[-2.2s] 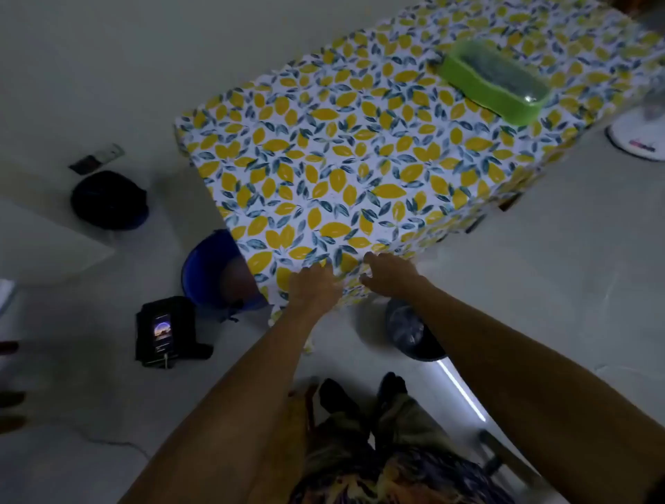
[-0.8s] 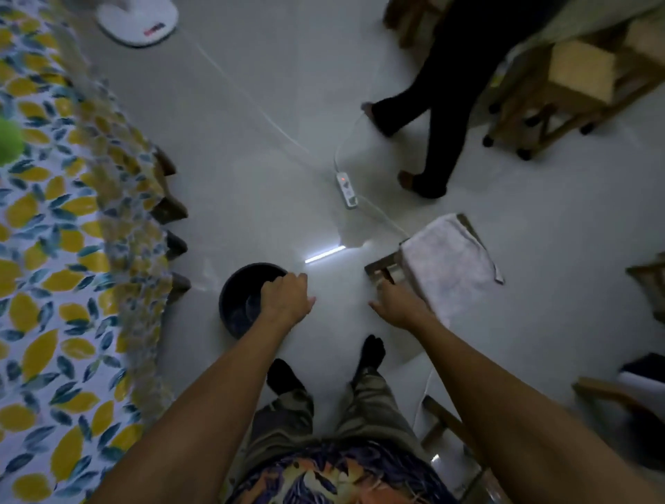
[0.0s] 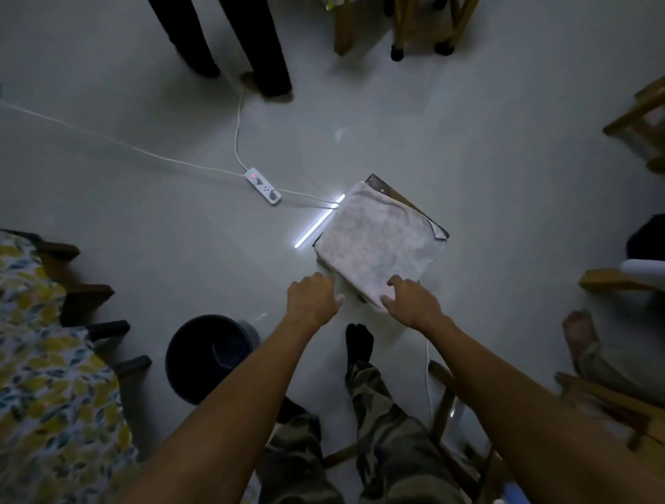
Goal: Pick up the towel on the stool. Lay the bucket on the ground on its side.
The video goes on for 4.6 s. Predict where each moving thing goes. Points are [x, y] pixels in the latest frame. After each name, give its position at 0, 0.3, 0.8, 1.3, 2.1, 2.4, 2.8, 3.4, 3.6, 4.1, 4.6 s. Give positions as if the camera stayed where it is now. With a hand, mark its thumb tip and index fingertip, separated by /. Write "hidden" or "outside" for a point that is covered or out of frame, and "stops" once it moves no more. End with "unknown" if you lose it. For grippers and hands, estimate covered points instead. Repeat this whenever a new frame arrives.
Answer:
pale pinkish-white towel: [378, 242] [378, 242] [379, 235] [368, 242] [281, 369] [264, 379] [264, 351] [276, 332] [278, 333] [271, 334] [277, 328]
black plastic bucket: [210, 356] [210, 356] [210, 356] [210, 356] [210, 356] [210, 356] [210, 356] [211, 359] [207, 360] [217, 347] [239, 342]
left hand: [342, 293]/[328, 280] [358, 266]/[346, 253] [365, 264]/[356, 240] [355, 281]/[350, 259] [245, 404]/[221, 379] [227, 406]/[203, 385] [246, 369]/[232, 353] [251, 345]/[252, 333] [244, 350]/[246, 337] [223, 345]/[222, 331] [218, 339]/[216, 329]
right hand: [381, 295]/[391, 284] [378, 272]/[388, 256] [368, 261]/[381, 242] [363, 271]/[370, 262] [270, 384]/[269, 375] [249, 372]/[253, 371] [250, 341]/[256, 339] [270, 316]/[274, 318] [273, 317]/[277, 318] [269, 318]/[273, 320] [275, 317]/[280, 314]

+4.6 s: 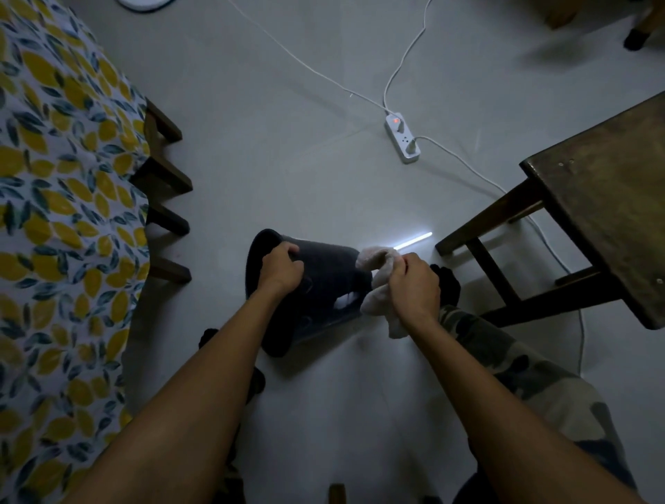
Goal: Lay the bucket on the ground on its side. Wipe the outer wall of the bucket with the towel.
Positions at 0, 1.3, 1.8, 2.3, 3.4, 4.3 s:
pale pinkish-white towel: [380, 288] [327, 270] [331, 274] [335, 262] [335, 274] [334, 275]
left hand: [295, 261]/[296, 248] [301, 316]/[289, 245] [303, 312]/[287, 240] [306, 310]/[287, 240] [303, 310]/[286, 240] [305, 316]/[287, 245]
right hand: [398, 259]/[402, 263] [302, 298]/[309, 281] [324, 261]/[331, 236] [306, 289]/[305, 263] [328, 236]/[330, 226] [326, 238]/[327, 232]

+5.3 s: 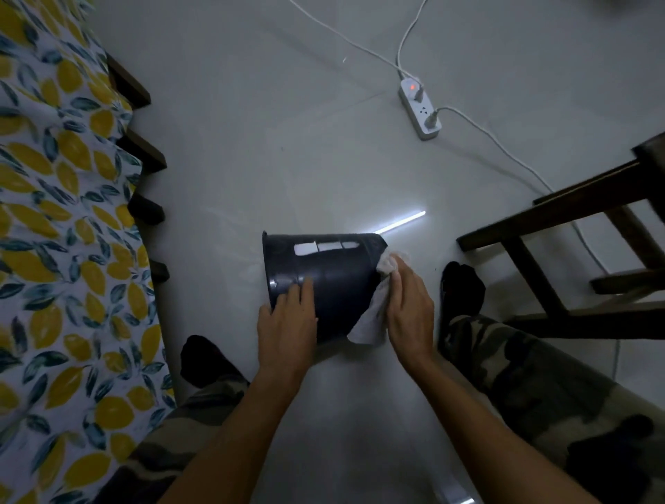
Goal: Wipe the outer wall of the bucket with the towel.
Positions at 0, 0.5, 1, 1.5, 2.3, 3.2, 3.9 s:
pale pinkish-white towel: [378, 299] [339, 296] [328, 286] [326, 293] [345, 297] [333, 295] [334, 301]
black plastic bucket: [324, 286] [325, 297] [324, 296] [324, 299] stops
left hand: [311, 332]/[301, 287] [307, 323]/[276, 252] [314, 335]/[276, 256] [314, 336]/[276, 257] [317, 346]/[269, 264] [320, 353]/[270, 277] [318, 348]/[271, 269]
right hand: [395, 275]/[396, 259] [311, 331]/[315, 294] [299, 301]/[303, 270] [294, 286]/[300, 261] [335, 251]/[339, 239] [320, 243]/[327, 253] [309, 248]/[315, 253]

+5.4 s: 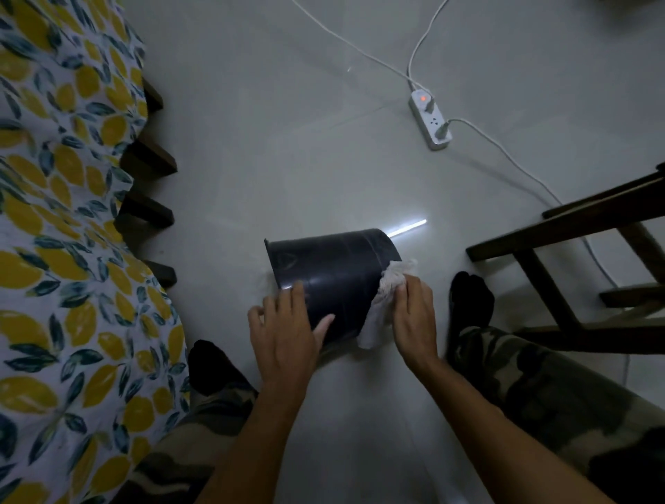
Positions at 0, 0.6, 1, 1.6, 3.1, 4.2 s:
pale pinkish-white towel: [382, 301] [386, 305] [394, 306] [363, 304] [361, 316] [350, 318]
black plastic bucket: [332, 285] [334, 289] [340, 286] [343, 310] [343, 323] [341, 325]
left hand: [332, 318]/[296, 289] [338, 328]/[285, 268] [322, 333]/[307, 307] [342, 343]/[292, 266] [338, 365]/[299, 281] [340, 368]/[294, 288]
right hand: [404, 283]/[397, 287] [413, 270]/[406, 272] [415, 287]/[409, 283] [338, 333]/[344, 297] [340, 310]/[338, 275] [317, 264]/[324, 259]

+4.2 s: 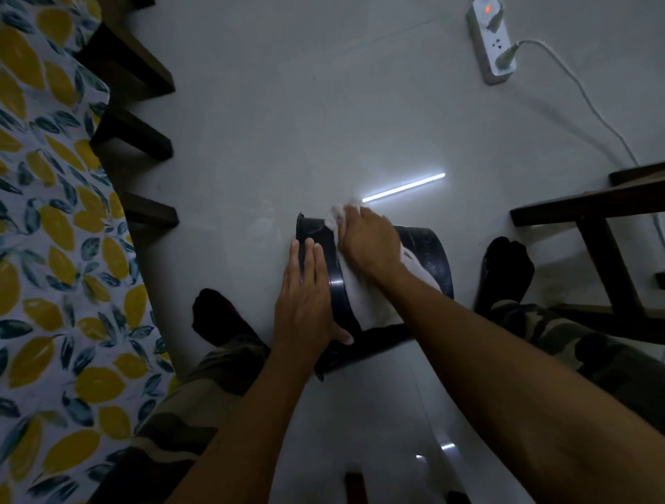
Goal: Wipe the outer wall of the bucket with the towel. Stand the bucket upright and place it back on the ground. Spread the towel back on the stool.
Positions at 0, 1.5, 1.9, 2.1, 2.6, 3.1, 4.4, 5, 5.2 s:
pale pinkish-white towel: [374, 283] [385, 294] [388, 296] [397, 290] [472, 298] [494, 304] hidden hidden hidden
black plastic bucket: [366, 291] [366, 291] [372, 283] [346, 259] [329, 246] [333, 258] [356, 252] stops
left hand: [362, 339]/[314, 244] [368, 343]/[318, 252] [372, 343]/[339, 253] [379, 305]/[370, 235] [436, 317]/[452, 282] [427, 372]/[430, 338] unknown
right hand: [342, 218]/[349, 211] [359, 329]/[368, 288] [386, 324]/[378, 291] [397, 315]/[396, 287] [480, 309]/[482, 282] [504, 309]/[505, 278] unknown

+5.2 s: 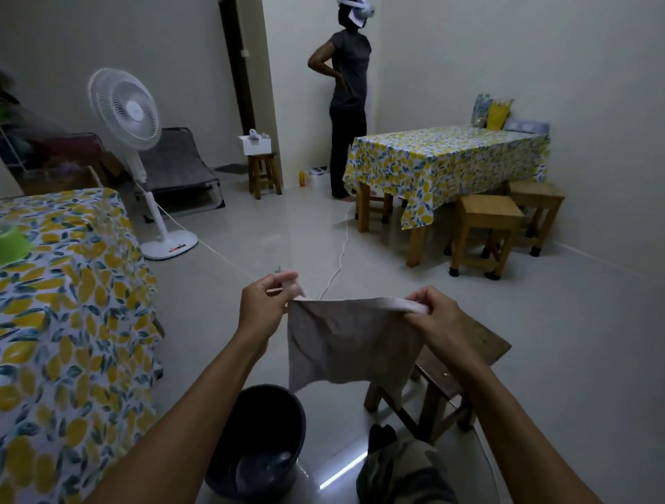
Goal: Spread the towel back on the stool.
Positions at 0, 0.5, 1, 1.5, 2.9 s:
pale pinkish-white towel: [351, 339] [422, 347] [428, 339] [443, 353] [443, 342]
left hand: [297, 288]/[296, 276] [357, 299]/[358, 285] [403, 283]/[400, 275] [441, 296]/[440, 295] [445, 343]/[443, 331]
right hand: [404, 307]/[405, 303] [469, 328]/[470, 323] [474, 331]/[479, 327] [498, 337]/[503, 335] [462, 345]/[465, 335]

